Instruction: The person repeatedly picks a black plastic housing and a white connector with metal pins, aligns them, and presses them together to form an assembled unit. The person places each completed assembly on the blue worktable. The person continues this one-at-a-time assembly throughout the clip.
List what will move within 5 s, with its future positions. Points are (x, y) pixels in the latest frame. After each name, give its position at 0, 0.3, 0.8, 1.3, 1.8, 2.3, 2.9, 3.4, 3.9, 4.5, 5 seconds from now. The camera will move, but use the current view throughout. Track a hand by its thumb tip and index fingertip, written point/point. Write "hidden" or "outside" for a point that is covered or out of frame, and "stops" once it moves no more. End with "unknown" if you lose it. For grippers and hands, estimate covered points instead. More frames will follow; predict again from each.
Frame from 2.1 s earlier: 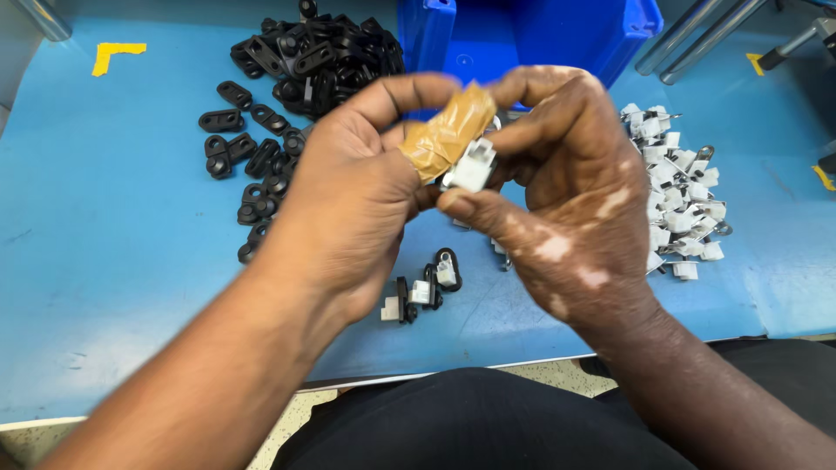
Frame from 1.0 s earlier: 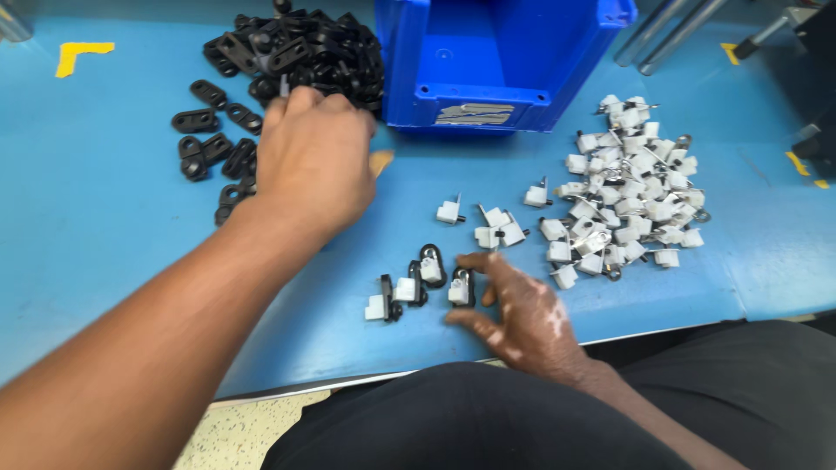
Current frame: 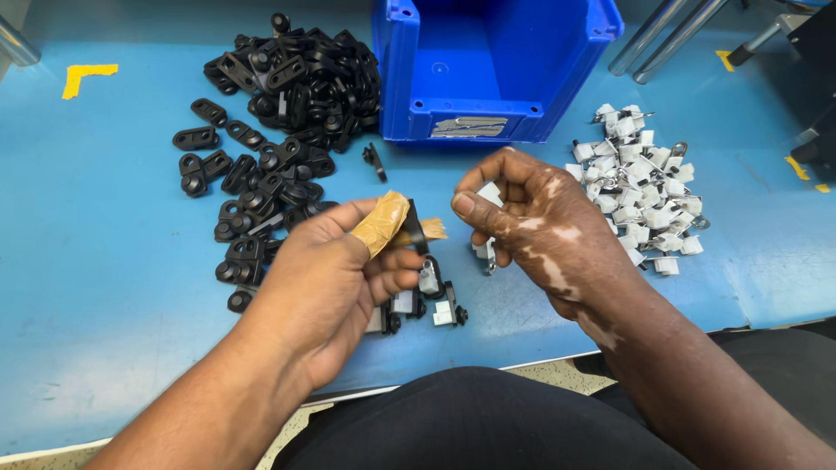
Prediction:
black plastic housing: (415, 227) (448, 223) (447, 175) (454, 167) hidden hidden hidden hidden hidden hidden (459, 277)
white connector with metal pins: (489, 197) (474, 199) (479, 157) (481, 171) (501, 121) (531, 124) (608, 102) (612, 109) (518, 142) (529, 139) (459, 289)
left hand: (385, 230)/(408, 214) (401, 240)/(433, 207) (401, 195)/(432, 194) (414, 188)/(442, 190) (471, 170)/(486, 99) (482, 138)/(478, 125) (496, 155)/(505, 90) (500, 117)/(505, 66) (498, 130)/(489, 77) (468, 175)/(479, 107) (353, 170)/(351, 147)
right hand: (459, 209)/(463, 195) (478, 194)/(457, 185) (485, 171)/(475, 143) (488, 189)/(479, 158) (495, 152)/(501, 133) (495, 164)/(543, 120) (546, 128)/(596, 87) (532, 142)/(548, 122) (492, 185)/(517, 144) (490, 198)/(539, 157) (463, 305)/(456, 270)

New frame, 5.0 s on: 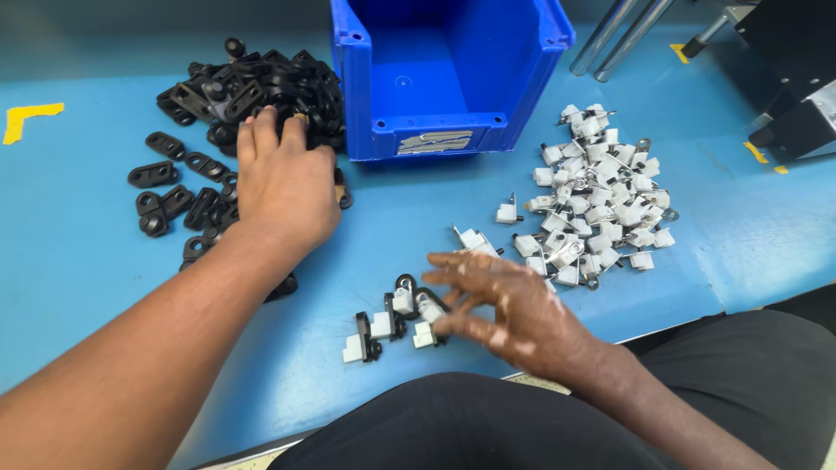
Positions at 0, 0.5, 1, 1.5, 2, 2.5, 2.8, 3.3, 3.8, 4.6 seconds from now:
white connector with metal pins: (434, 313) (439, 283) stops
black plastic housing: (341, 189) (369, 201) (404, 238) (407, 236) (433, 191) (438, 191) (476, 209) (475, 196) (490, 205) (478, 170)
white connector with metal pins: (459, 261) (459, 261) (445, 257) (469, 217) (468, 195) hidden (464, 181) hidden hidden hidden
left hand: (323, 192)/(319, 168) (346, 207)/(351, 188) (372, 237)/(377, 217) (382, 217)/(389, 210) (400, 213)/(430, 202) (414, 187)/(446, 201) (454, 187)/(458, 154) (438, 179)/(440, 131) (476, 175)/(491, 138) (449, 180)/(437, 138)
right hand: (445, 321)/(436, 285) (469, 270)/(452, 241) (443, 265)/(447, 254) (475, 210)/(482, 201) (470, 196)/(475, 167) (473, 211)/(466, 169) (474, 181)/(472, 155) (493, 188)/(522, 129) (507, 166)/(556, 118) (485, 190)/(500, 162)

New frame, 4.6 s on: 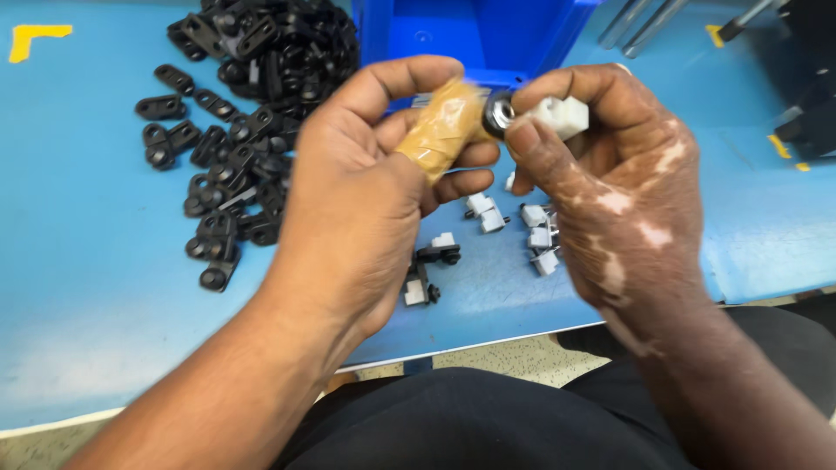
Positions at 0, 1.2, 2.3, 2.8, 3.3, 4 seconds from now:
black plastic housing: (496, 114) (461, 170) hidden hidden hidden hidden
white connector with metal pins: (563, 117) (469, 189) hidden hidden hidden hidden
bunch of black and white assembled units: (421, 273) (421, 273) (423, 249) hidden hidden hidden
left hand: (464, 123)/(457, 78) (427, 161)/(450, 106) (437, 285)/(427, 243) unknown
right hand: (501, 134)/(519, 108) (434, 225)/(493, 158) (434, 286)/(449, 202) (435, 242)/(449, 168) (495, 237)/(510, 194) (473, 234)/(492, 197)

